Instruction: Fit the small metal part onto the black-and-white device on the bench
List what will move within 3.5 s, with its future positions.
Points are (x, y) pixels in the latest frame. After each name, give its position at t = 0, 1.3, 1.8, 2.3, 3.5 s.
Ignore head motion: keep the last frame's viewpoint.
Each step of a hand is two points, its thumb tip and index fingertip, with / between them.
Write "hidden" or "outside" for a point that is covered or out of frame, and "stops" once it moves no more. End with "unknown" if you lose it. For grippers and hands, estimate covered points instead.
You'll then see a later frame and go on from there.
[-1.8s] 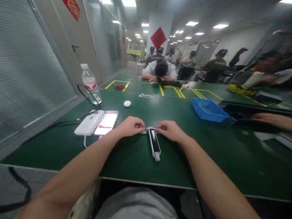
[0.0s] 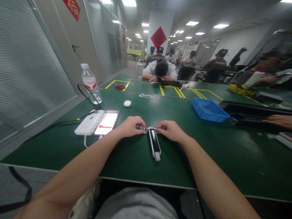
black-and-white device: (154, 143) (154, 143) (154, 144) (154, 145) (273, 159)
small metal hinge plate: (143, 131) (143, 131) (143, 131) (142, 130) (243, 141)
left hand: (146, 132)/(144, 130) (146, 131)/(145, 129) (145, 123)/(144, 128) (144, 121)/(142, 127) (145, 125)/(143, 128)
right hand: (158, 130)/(157, 131) (159, 128)/(156, 128) (148, 127)/(155, 126) (142, 128)/(153, 122) (248, 138)/(259, 140)

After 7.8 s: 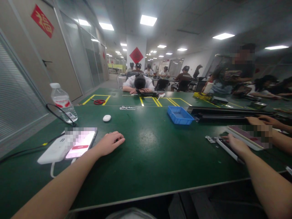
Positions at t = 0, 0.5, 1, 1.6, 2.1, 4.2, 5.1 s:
black-and-white device: (228, 150) (229, 150) (230, 151) (226, 147) (226, 143) hidden (204, 140)

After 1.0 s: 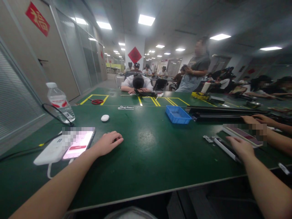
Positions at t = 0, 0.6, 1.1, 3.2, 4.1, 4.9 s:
black-and-white device: (226, 149) (223, 145) (222, 141) hidden (202, 139) (130, 151)
right hand: (225, 137)/(226, 140) (215, 142)/(222, 145) (214, 140)/(218, 139) unknown

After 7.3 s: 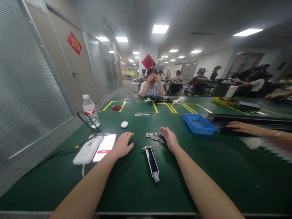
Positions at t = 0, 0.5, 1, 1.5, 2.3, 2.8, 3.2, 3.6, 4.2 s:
left hand: (132, 144)/(135, 135) (126, 140)/(131, 137) (125, 142)/(131, 140) (127, 140)/(131, 139) (126, 142)/(129, 143) (126, 137)/(129, 138) stops
right hand: (166, 127)/(159, 127) (158, 135)/(155, 133) (161, 139)/(157, 135) (160, 140)/(157, 136) (151, 140)/(148, 134) (154, 141)/(150, 136) (155, 141)/(151, 136) (157, 140)/(152, 136) (159, 139)/(157, 135)

